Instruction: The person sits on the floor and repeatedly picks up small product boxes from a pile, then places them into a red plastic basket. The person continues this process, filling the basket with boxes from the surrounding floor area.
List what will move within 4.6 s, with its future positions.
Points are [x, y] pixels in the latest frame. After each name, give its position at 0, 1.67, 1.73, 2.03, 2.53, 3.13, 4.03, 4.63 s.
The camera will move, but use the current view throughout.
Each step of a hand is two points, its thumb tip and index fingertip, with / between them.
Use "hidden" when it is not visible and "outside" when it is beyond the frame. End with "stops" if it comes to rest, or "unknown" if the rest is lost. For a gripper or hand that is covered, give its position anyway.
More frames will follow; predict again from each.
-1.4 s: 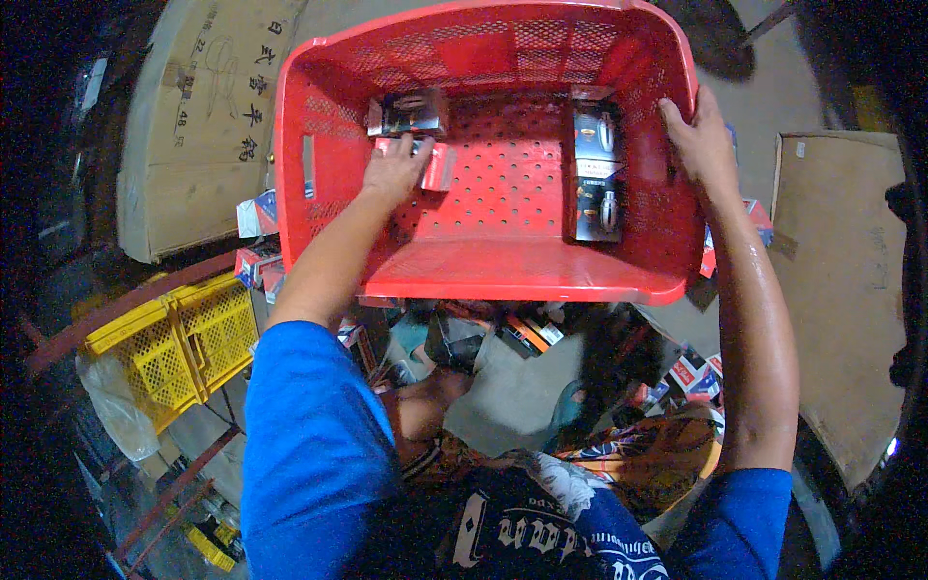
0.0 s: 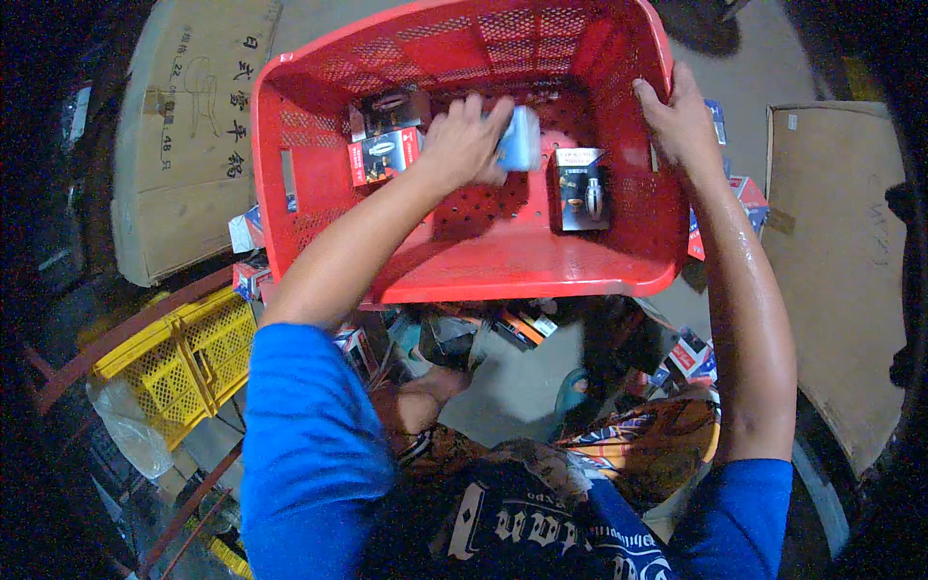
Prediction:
red plastic basket: [467, 157] [473, 162] [474, 162] [509, 155] [490, 160] [483, 156] [452, 160] [492, 159]
dark blue cocktail shaker box: [515, 139] [389, 199] stops
dark blue cocktail shaker box: [581, 190] [451, 213] [451, 213] [451, 211] [456, 201] stops
red and white cocktail shaker box: hidden hidden hidden hidden [703, 217] [777, 244] [519, 109] [450, 124]
left hand: [495, 173]/[500, 106] [455, 207]/[475, 199] [458, 199]/[474, 192] [466, 202]/[466, 160] [293, 185]/[264, 151] [295, 187]/[287, 179] stops
right hand: [637, 80]/[661, 73] [641, 80]/[660, 65] [636, 78]/[660, 59] [633, 81]/[655, 77] [688, 216]/[724, 209] [811, 264]/[819, 258] [522, 90]/[537, 92] [504, 28]/[492, 20]

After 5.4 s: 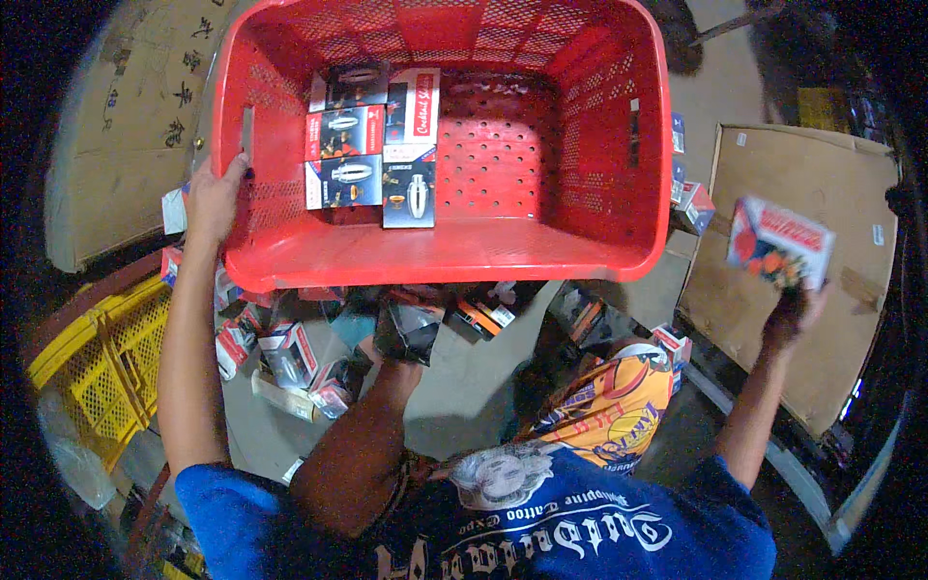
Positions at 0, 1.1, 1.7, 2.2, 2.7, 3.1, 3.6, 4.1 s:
red and white cocktail shaker box: [780, 244] [471, 176] [476, 197] stops
red and white cocktail shaker box: [677, 174] hidden [659, 178] [758, 134] [486, 130] [476, 153] stops
right hand: [808, 280]/[814, 258] [496, 183]/[497, 156] [639, 181]/[676, 160] [793, 179]/[811, 137] [498, 128]/[502, 106] [469, 101]/[467, 61] [737, 140]/[730, 132] [488, 131]/[487, 120]

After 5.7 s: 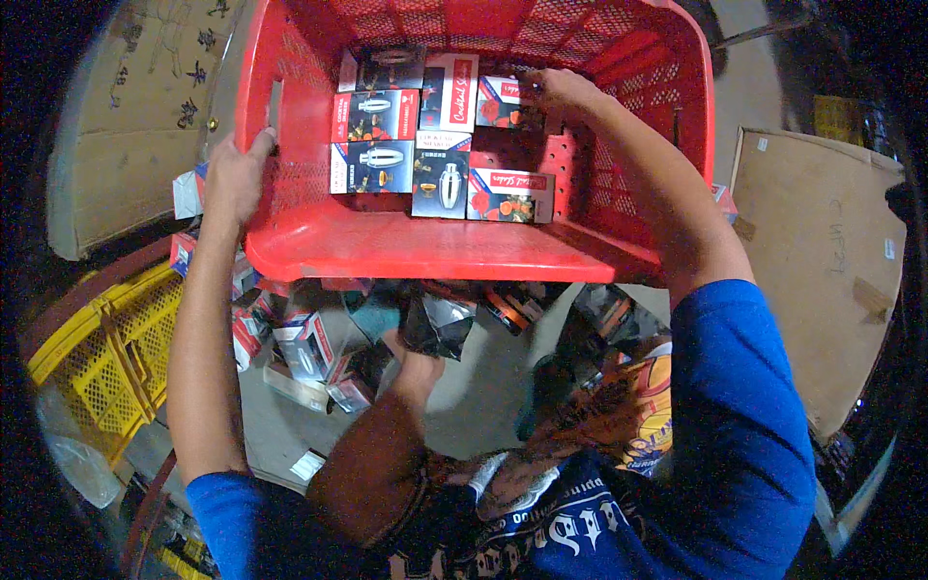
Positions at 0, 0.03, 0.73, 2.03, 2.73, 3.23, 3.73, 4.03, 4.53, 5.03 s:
red plastic basket: [476, 138] [476, 139] [484, 136] [480, 136] [480, 130] [484, 134] [479, 137] [478, 128] [476, 135] [472, 159]
red and white cocktail shaker box: [510, 103] [510, 102] [515, 145] stops
red and white cocktail shaker box: [724, 202] [724, 202] [724, 202] [833, 122] [518, 95] stops
red and white cocktail shaker box: [710, 137] [710, 137] [710, 137] [710, 137] [710, 137] [694, 126] [823, 96] [614, 163] [578, 191] [578, 183]
right hand: [521, 120]/[518, 97] [520, 119]/[518, 97] [766, 125]/[768, 124] [836, 182]/[819, 145] [527, 123]/[541, 118] [672, 124]/[707, 117] [849, 96]/[842, 73] [576, 113]/[598, 102] [546, 165]/[555, 148] [685, 84]/[706, 56]

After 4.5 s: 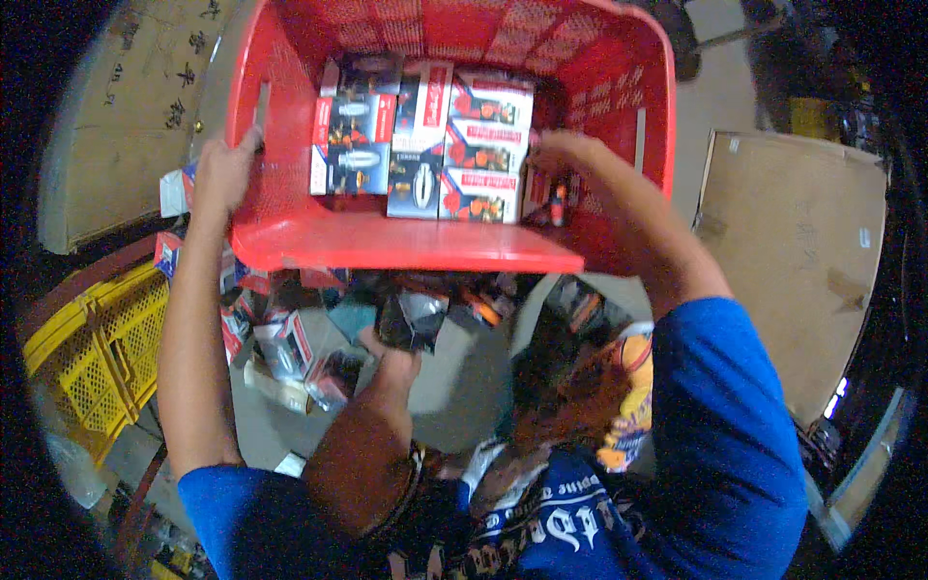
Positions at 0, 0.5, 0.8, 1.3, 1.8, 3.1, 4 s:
red plastic basket: [450, 138] [452, 153] [458, 138] [450, 133] [457, 129] [478, 163] [476, 172]
dark blue cocktail shaker box: hidden [320, 271] [320, 271] [326, 251] [158, 326] [559, 119] [567, 128]
left hand: [257, 129]/[250, 136] [268, 122]/[258, 121] [216, 154]/[242, 144] [352, 255]/[312, 217] [139, 347]/[91, 321] [535, 106]/[549, 77] [309, 217]/[300, 199]
right hand: [517, 166]/[527, 151] [652, 86]/[674, 59] [659, 86]/[671, 76] [652, 84]/[663, 79] [643, 89]/[655, 89] [664, 76]/[669, 79] [659, 69]/[664, 60]

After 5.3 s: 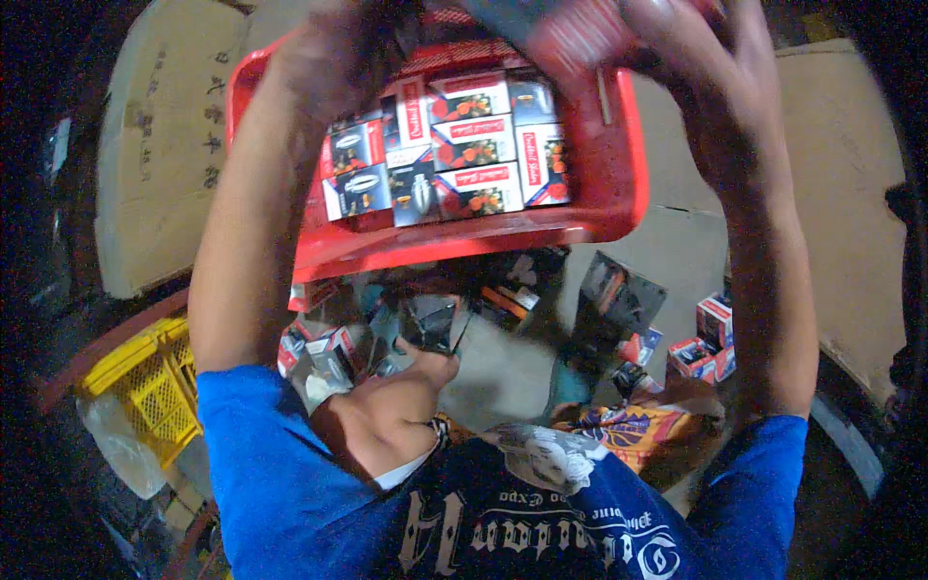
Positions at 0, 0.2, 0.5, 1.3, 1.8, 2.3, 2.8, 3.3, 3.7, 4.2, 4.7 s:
red plastic basket: [442, 145] [442, 145] [434, 139] [434, 128] [471, 141] [457, 129] [458, 125] [422, 166] [422, 161] [415, 127] [420, 116]
red and black cocktail shaker box: [558, 29] [331, 32] [289, 80] [519, 60] [507, 52] stops
left hand: outside outside [229, 63]/[261, 47] [508, 69]/[466, 86] [495, 105]/[466, 85] [458, 241]/[447, 207] [447, 232]/[434, 203] [415, 272]/[397, 225] [312, 377]/[310, 364] [346, 389]/[338, 384] [326, 349]/[312, 344]
right hand: [683, 14]/outside outside [577, 35]/outside [565, 13]/outside outside [762, 314]/[749, 316] [720, 400]/[715, 404] [612, 81]/[630, 33] [574, 49]/outside [597, 32]/outside [612, 37]/outside

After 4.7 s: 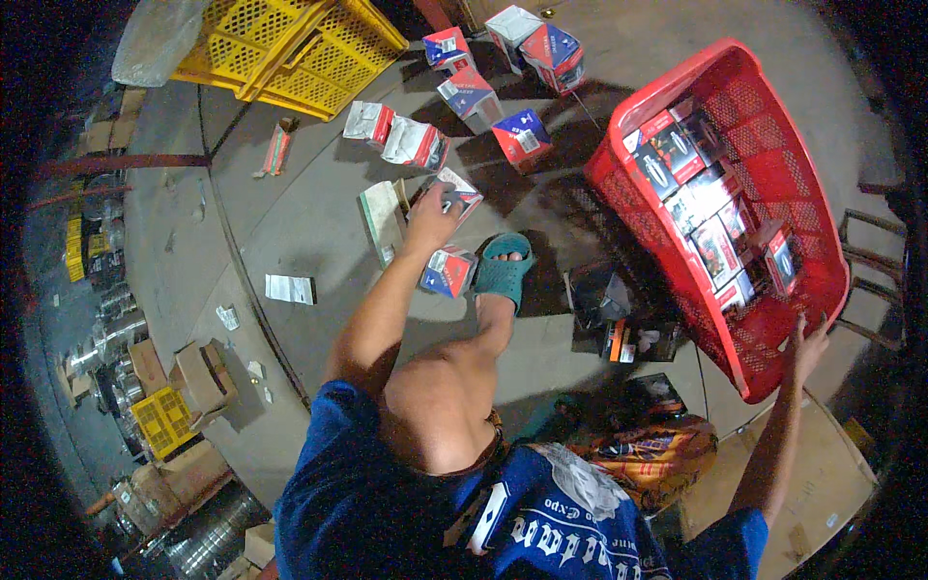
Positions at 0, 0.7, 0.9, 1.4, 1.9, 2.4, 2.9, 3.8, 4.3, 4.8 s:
red plastic basket: [725, 215] [728, 218] [743, 228] [739, 241] [730, 213] [721, 216] [720, 221] [739, 231] [749, 243] [736, 229]
red and white cocktail shaker box: [522, 138] [476, 56] [737, 147] [740, 266] [767, 287] stops
grey and red cocktail shaker box: [470, 99] [470, 99] [470, 99] [470, 99] [470, 99] [470, 99] [470, 99] outside [723, 310] [731, 318]
left hand: [462, 205]/[448, 183] [446, 66]/[408, 29] [700, 118]/[676, 91] [739, 249]/[716, 232] [764, 242]/[779, 208] [476, 36]/[470, 32] [362, 95]/[354, 92] outside [714, 295]/[691, 277] [736, 246]/[735, 236]
right hand: [803, 314]/[826, 313] [799, 308]/[812, 310] [803, 306]/[812, 308] [796, 302]/[806, 303] [808, 322]/[812, 320] [810, 331]/[812, 330] [812, 334]/[814, 333] [807, 315]/[811, 317] [804, 309]/[804, 313] [809, 317]/[810, 315]

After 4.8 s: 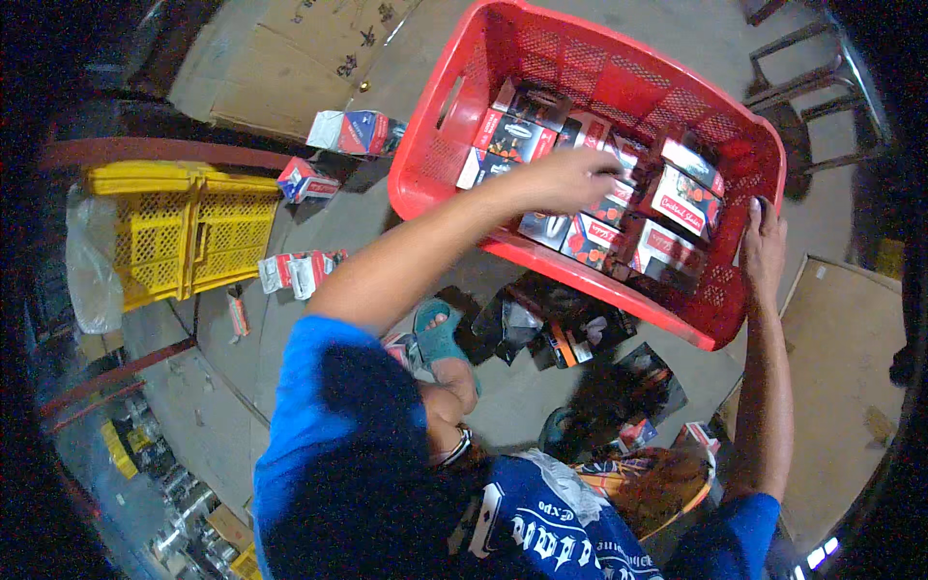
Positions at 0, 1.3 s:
left hand: [606, 190]/[607, 177] [372, 131]/[333, 107]

